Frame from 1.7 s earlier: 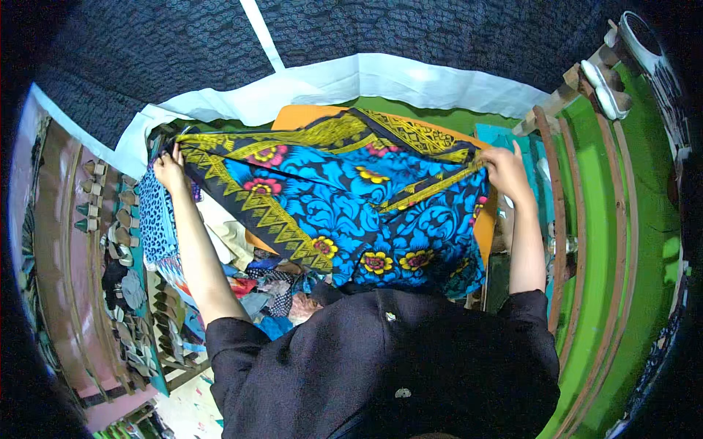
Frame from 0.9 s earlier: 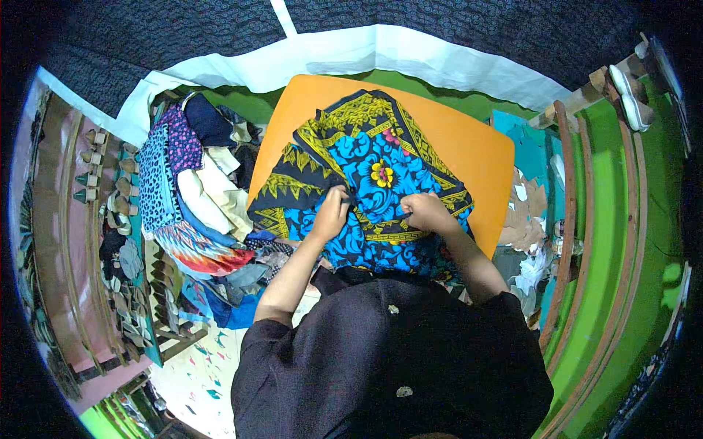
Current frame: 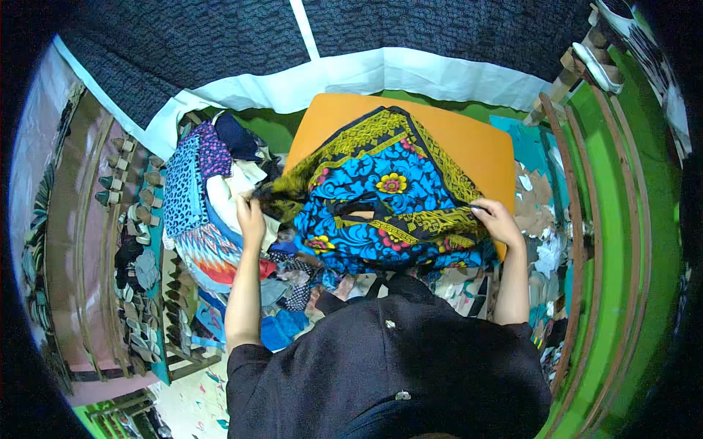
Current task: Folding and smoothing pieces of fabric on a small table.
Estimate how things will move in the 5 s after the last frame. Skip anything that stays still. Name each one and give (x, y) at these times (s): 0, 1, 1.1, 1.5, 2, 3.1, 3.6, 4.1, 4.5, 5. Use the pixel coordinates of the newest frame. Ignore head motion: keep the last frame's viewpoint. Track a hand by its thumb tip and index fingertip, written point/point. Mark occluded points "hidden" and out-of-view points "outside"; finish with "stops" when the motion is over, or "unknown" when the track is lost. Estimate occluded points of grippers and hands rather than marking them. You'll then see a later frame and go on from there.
blue floral batik cloth with yellow border: (379, 195) (340, 240) (334, 244) (340, 237) (341, 264) (366, 188) (362, 177) (366, 173) (389, 186) (391, 180)
left hand: (253, 200)/(253, 194) (172, 181)/(172, 182) (181, 189)/(181, 190) (167, 203)/(168, 205) (184, 170)/(182, 175) (285, 89)/(285, 85) (245, 123)/(245, 125) (244, 154)/(252, 157) (323, 127)/(323, 132) (330, 127)/(327, 128)
right hand: (473, 214)/(472, 209) (483, 248)/(498, 232) (483, 244)/(491, 239) (542, 232)/(546, 231) (554, 211)/(549, 206) (357, 171)/(361, 151) (376, 164)/(382, 171) (387, 175)/(387, 175) (415, 160)/(418, 160) (426, 160)/(431, 156)

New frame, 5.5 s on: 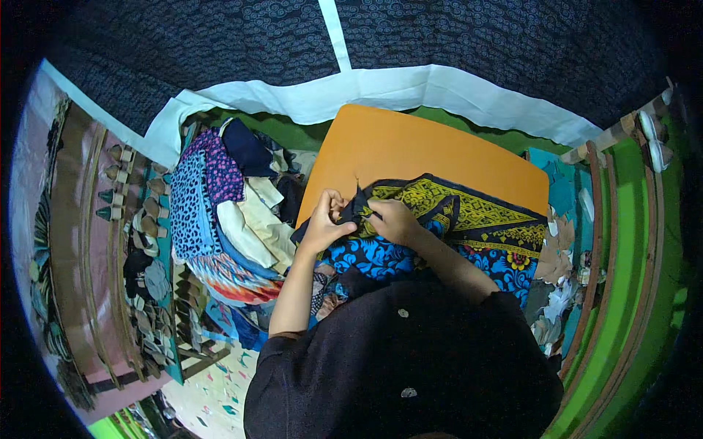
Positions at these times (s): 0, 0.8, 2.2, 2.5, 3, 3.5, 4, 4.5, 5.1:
blue floral batik cloth with yellow border: (423, 225) (448, 239) (450, 237) (463, 241) (458, 257) (455, 259) (451, 267) (460, 272) (456, 278)
left hand: (355, 218)/(345, 203) (355, 210)/(354, 203) (383, 166)/(382, 164) (466, 229)/(475, 207) (483, 247)/(470, 239) (467, 225)/(463, 223) (470, 257)/(469, 250) (481, 261)/(482, 245) (355, 210)/(350, 177)
right hand: (369, 223)/(366, 210) (365, 202)/(369, 194) (532, 230)/(538, 228) (484, 236)/(488, 222) (476, 246)/(487, 243) (480, 252)/(490, 239) (483, 253)/(496, 232) (485, 256)/(485, 248) (574, 240)/(567, 238)

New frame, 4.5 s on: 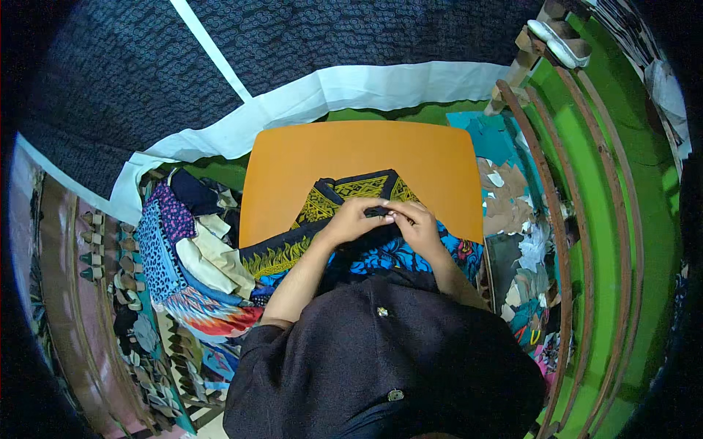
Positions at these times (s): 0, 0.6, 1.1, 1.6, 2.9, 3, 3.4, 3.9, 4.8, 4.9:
blue floral batik cloth with yellow border: (373, 236) (369, 240) (322, 305) (305, 367) (262, 358) (261, 355) (292, 337) (321, 345) (338, 323) (339, 320)
left hand: (391, 219)/(389, 204) (256, 202)/(247, 177) (181, 308)/(183, 306) (274, 363)/(289, 355) (120, 351)/(131, 351) (116, 344)/(127, 342) (143, 306)/(152, 302) (157, 301)/(171, 280) (170, 263)/(163, 241) (172, 259)/(169, 240)
right hand: (395, 213)/(391, 205) (497, 168)/(490, 171) (495, 246)/(487, 243) (323, 369)/(324, 365) (339, 313)/(336, 299) (342, 308)/(338, 293) (437, 260)/(430, 252) (508, 304)/(509, 289) (528, 251)/(527, 233) (531, 248)/(532, 228)

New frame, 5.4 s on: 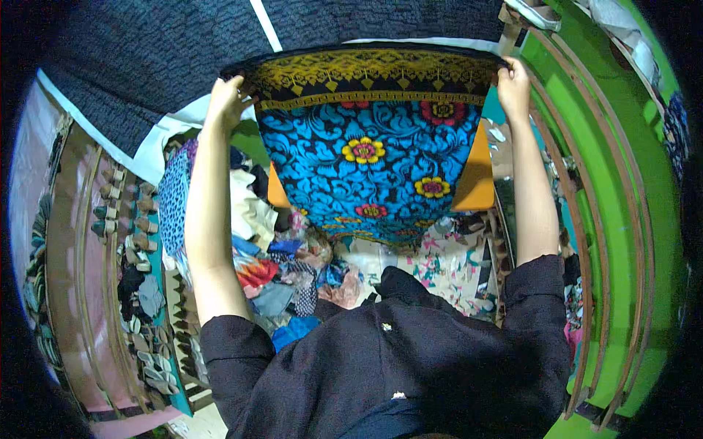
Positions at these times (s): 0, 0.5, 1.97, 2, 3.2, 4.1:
blue floral batik cloth with yellow border: (368, 151) (363, 105) (377, 139) (377, 139) (378, 145) (373, 117)
left hand: (243, 77)/(237, 76) (286, 43)/(279, 37) (326, 124)/(312, 113) (321, 131)/(305, 122) (327, 140)/(318, 144) (305, 102)/(306, 105)
right hand: (499, 68)/(498, 60) (443, 37)/(444, 34) (399, 111)/(403, 98) (399, 111)/(402, 98) (433, 138)/(441, 140) (450, 98)/(454, 101)

